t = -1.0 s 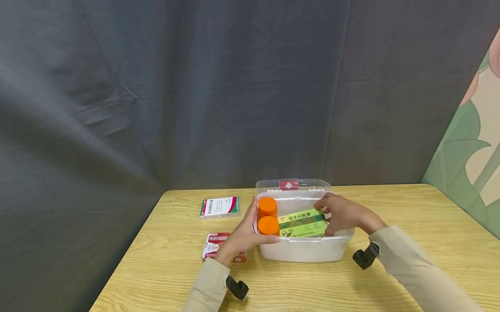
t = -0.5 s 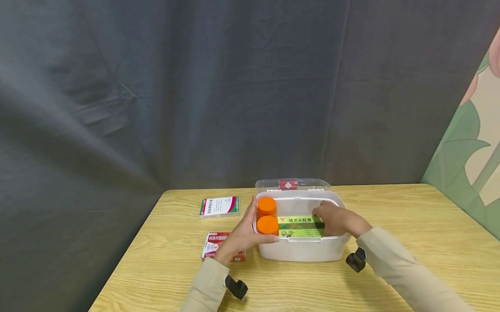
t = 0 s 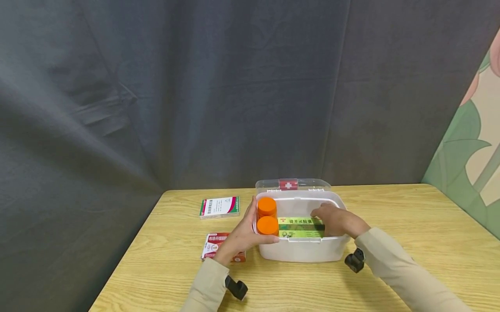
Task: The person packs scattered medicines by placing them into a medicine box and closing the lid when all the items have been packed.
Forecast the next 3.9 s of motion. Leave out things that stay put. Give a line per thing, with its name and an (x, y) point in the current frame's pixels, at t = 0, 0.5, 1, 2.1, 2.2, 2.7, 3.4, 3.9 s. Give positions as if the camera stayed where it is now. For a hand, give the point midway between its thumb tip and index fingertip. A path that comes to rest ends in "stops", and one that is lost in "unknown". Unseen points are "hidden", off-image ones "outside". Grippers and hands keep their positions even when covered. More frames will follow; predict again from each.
right hand: (324, 228) (320, 216) (330, 198) (341, 216) stops

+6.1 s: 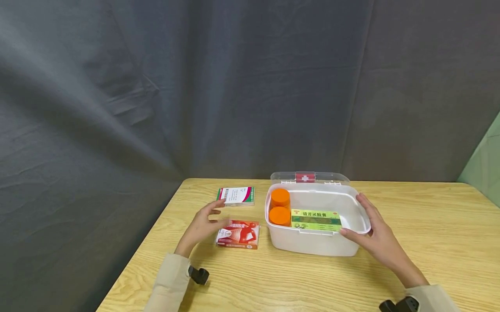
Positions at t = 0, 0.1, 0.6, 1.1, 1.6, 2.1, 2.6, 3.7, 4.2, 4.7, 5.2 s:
red medicine carton: (237, 234) (237, 234) (237, 234) (237, 234) (238, 233) (238, 234) (238, 232) (232, 215) (232, 208) (240, 201) (255, 194)
left hand: (234, 211) (234, 212) (235, 224) (239, 230) (239, 233) (239, 234) (240, 235) (232, 218) (231, 211) (239, 203) (255, 197)

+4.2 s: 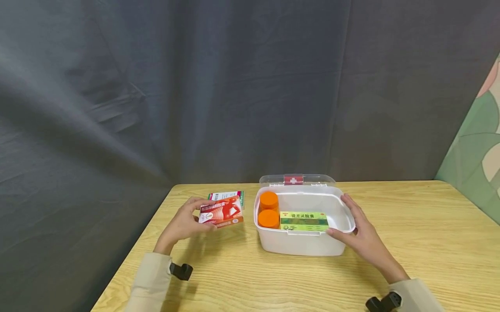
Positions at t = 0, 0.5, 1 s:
red medicine carton: (221, 212) (229, 204) (243, 197)
left hand: (221, 215) (229, 207) (244, 200)

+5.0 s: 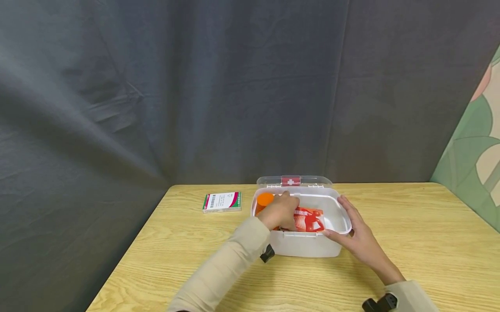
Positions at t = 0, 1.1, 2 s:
left hand: (303, 220) (306, 216) (295, 191)

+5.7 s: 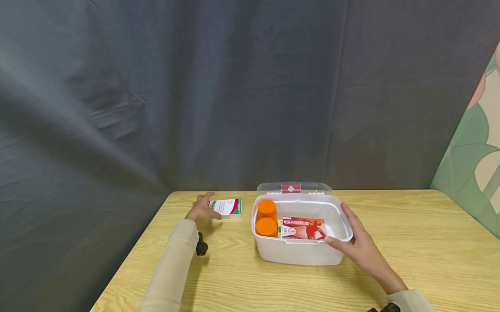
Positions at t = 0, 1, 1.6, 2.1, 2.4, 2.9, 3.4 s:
white medicine carton with green and magenta ends: (224, 208) (225, 208) (225, 209) (220, 208) (218, 207) (221, 199) (225, 192)

